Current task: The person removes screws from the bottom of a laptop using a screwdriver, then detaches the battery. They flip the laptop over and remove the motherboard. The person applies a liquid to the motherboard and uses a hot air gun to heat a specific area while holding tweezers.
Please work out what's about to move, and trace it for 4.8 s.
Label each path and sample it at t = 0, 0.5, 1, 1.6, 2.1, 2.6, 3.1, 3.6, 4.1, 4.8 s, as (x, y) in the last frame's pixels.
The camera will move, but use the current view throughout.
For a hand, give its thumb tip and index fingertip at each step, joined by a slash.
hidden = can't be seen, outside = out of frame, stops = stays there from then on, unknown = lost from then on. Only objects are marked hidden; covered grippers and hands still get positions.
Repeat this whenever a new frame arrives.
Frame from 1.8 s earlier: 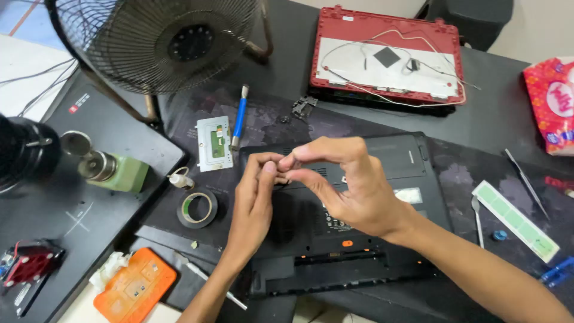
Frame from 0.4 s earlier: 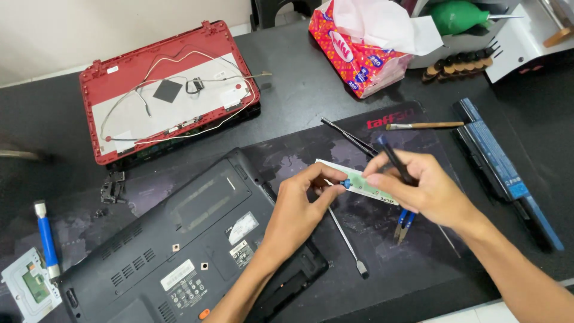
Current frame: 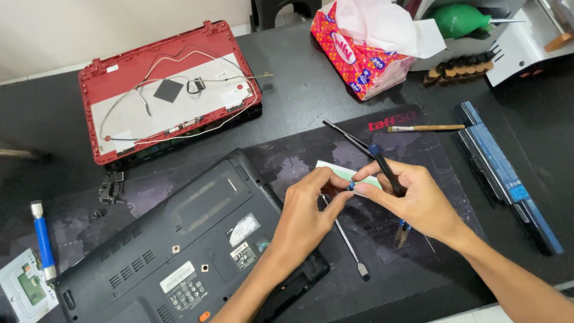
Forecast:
black and blue screwdriver: (395, 182) (389, 185) (387, 185) (384, 182) (375, 152) (361, 176) (295, 198) (300, 193) (303, 193) (283, 178)
small round blue magnet: (351, 186) (351, 193) (354, 194) hidden hidden hidden (327, 229) stops
tiny screw: hidden hidden hidden hidden hidden hidden (255, 249) (254, 247) (257, 249) (235, 226)
left hand: (351, 195)/(342, 185) (348, 202)/(341, 193) (348, 204)/(342, 195) (348, 200)/(346, 186) (338, 206)/(330, 202) (264, 258)/(259, 254) (254, 259)/(254, 257) (249, 255)/(254, 254) (251, 256)/(256, 255) (258, 263)/(231, 222)
right hand: (361, 190)/(358, 185) (357, 194)/(357, 189) (357, 197)/(357, 193) (356, 192)/(355, 193) (377, 163)/(357, 174) (359, 169)/(344, 146) (299, 199)/(295, 170) (307, 194)/(302, 166) (309, 192)/(302, 166) (298, 174)/(309, 137)

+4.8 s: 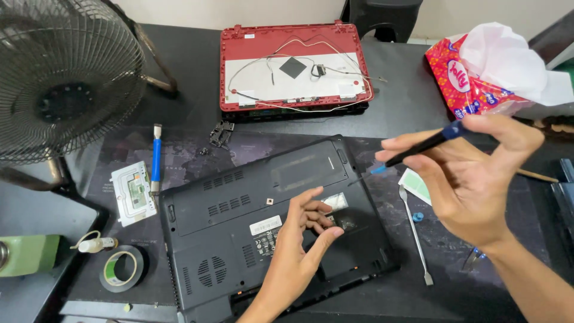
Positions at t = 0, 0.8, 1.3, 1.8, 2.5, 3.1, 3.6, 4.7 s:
black and blue screwdriver: (408, 153) (362, 152) (364, 144) (354, 145) (416, 105) (422, 221) (449, 211) (485, 211)
small round blue magnet: (418, 217) (418, 217) (418, 217) hidden hidden hidden (408, 176) hidden
double-ended metal spudger: (415, 235) (415, 235) (415, 235) (415, 235) (399, 225) (414, 192) (441, 170) (360, 201)
tiny screw: (347, 186) (333, 184) hidden hidden hidden hidden hidden hidden
left hand: (339, 231)/(322, 189) (333, 227)/(335, 213) (351, 236)/(352, 224) (409, 230)/(418, 214) (390, 216)/(392, 203) (406, 190)/(400, 182) (402, 184)/(391, 174) (417, 189)/(410, 183)
right hand: (418, 155)/(460, 119) (369, 144)/(398, 119) (378, 130)/(396, 111) (357, 143)/(374, 115) (413, 117)/(417, 73) (409, 223)/(410, 205) (424, 204)/(431, 183) (455, 186)/(459, 176)

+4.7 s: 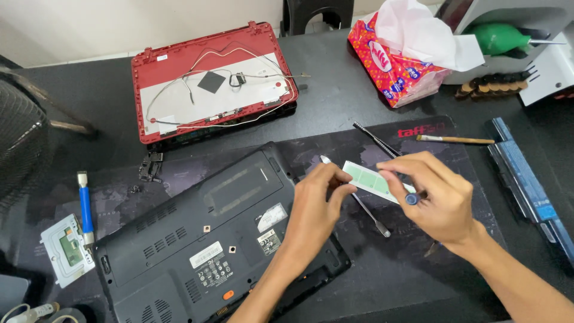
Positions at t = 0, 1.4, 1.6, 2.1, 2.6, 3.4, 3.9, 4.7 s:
black and blue screwdriver: (414, 197) (360, 192) (324, 204) (300, 208) (293, 202) (239, 200) (210, 203) (217, 207)
tiny screw: hidden hidden hidden (199, 261) (194, 258) (161, 268) (158, 270) (151, 272)
left hand: (352, 185)/(346, 179) (273, 241)/(276, 237) (211, 259)/(217, 255) (190, 266)/(200, 261) (187, 261)/(199, 266) (156, 261)/(174, 230) (149, 263)/(176, 234) (157, 261)/(181, 235)
right hand: (385, 176)/(386, 166) (358, 204)/(337, 188) (310, 225)/(313, 210) (284, 227)/(292, 211) (281, 215)/(282, 197) (219, 217)/(211, 205) (180, 226)/(173, 200) (176, 230)/(177, 206)

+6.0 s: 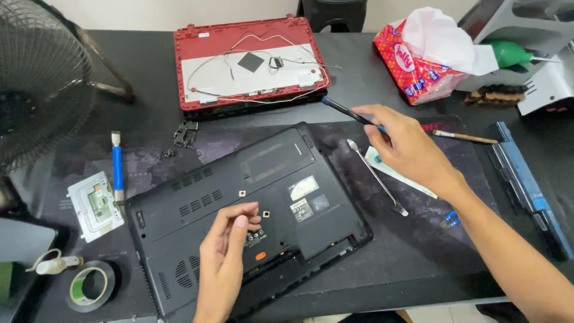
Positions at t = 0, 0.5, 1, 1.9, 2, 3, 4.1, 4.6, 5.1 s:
long black laptop battery with blue label: (526, 188) (526, 188) (537, 174) (413, 241) (349, 246) (272, 303) (264, 309) (258, 301) (263, 309)
black and blue screwdriver: (368, 122) (388, 141) (373, 147) stops
left hand: (243, 218)/(257, 207) (336, 220)/(338, 212) (390, 222)/(391, 214) (366, 250)/(391, 224) (310, 279)/(325, 245) outside/(241, 299) outside outside/(233, 307) outside
right hand: (365, 130)/(356, 109) (406, 149)/(397, 135) (507, 181)/(541, 154) (417, 228)/(389, 217) (370, 256)/(342, 232) (312, 303)/(284, 274) (316, 301)/(292, 275) (308, 302)/(284, 278) (312, 295)/(288, 279)

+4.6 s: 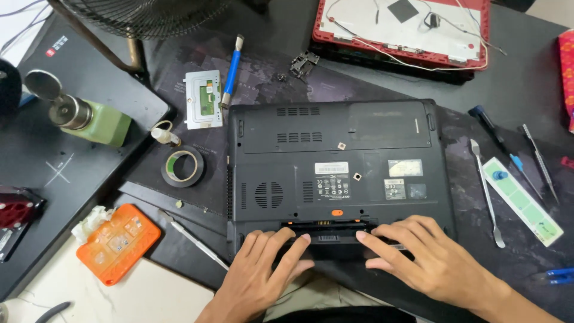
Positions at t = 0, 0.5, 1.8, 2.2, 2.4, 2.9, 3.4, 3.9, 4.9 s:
long black laptop battery with blue label: (330, 241) (334, 251) (317, 272) (314, 255) (315, 251) (315, 248) (316, 257) (310, 251) (474, 158)
left hand: (310, 265)/(305, 234) (299, 264)/(317, 257) (261, 268)/(256, 249) (276, 271)/(265, 258) (281, 274)/(268, 255) (280, 270)/(269, 251) (278, 271)/(270, 252) (274, 269)/(266, 252) (271, 254)/(260, 226)
right hand: (372, 268)/(363, 235) (380, 264)/(368, 238) (347, 273)/(342, 256) (344, 272)/(334, 237) (343, 272)/(333, 232) (346, 267)/(340, 241) (347, 269)/(337, 247) (337, 269)/(326, 246) (510, 127)/(432, 127)

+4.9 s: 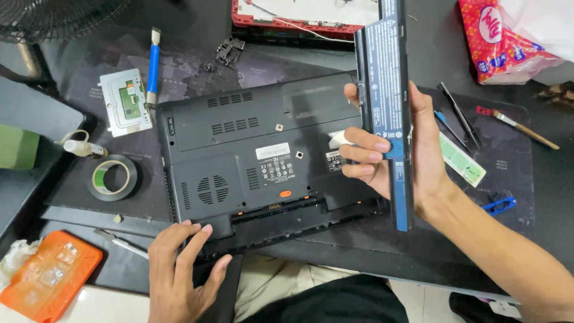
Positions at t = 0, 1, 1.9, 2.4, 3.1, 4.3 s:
black Acer laptop: (276, 161) (276, 161) (276, 161) (276, 161) (276, 161) (307, 158)
long black laptop battery with blue label: (388, 117) (276, 234) (274, 236) (283, 225) (287, 224) (323, 192)
left hand: (225, 254)/(205, 228) (184, 249)/(177, 229) (220, 260)/(214, 249) (245, 262)/(240, 237) (254, 257)/(267, 226) (212, 225)/(144, 197)
right hand: (411, 81)/(347, 94) (306, 239)/(288, 202) (293, 249)/(277, 211) (304, 264)/(296, 225) (304, 257)/(297, 226) (444, 160)/(464, 132)

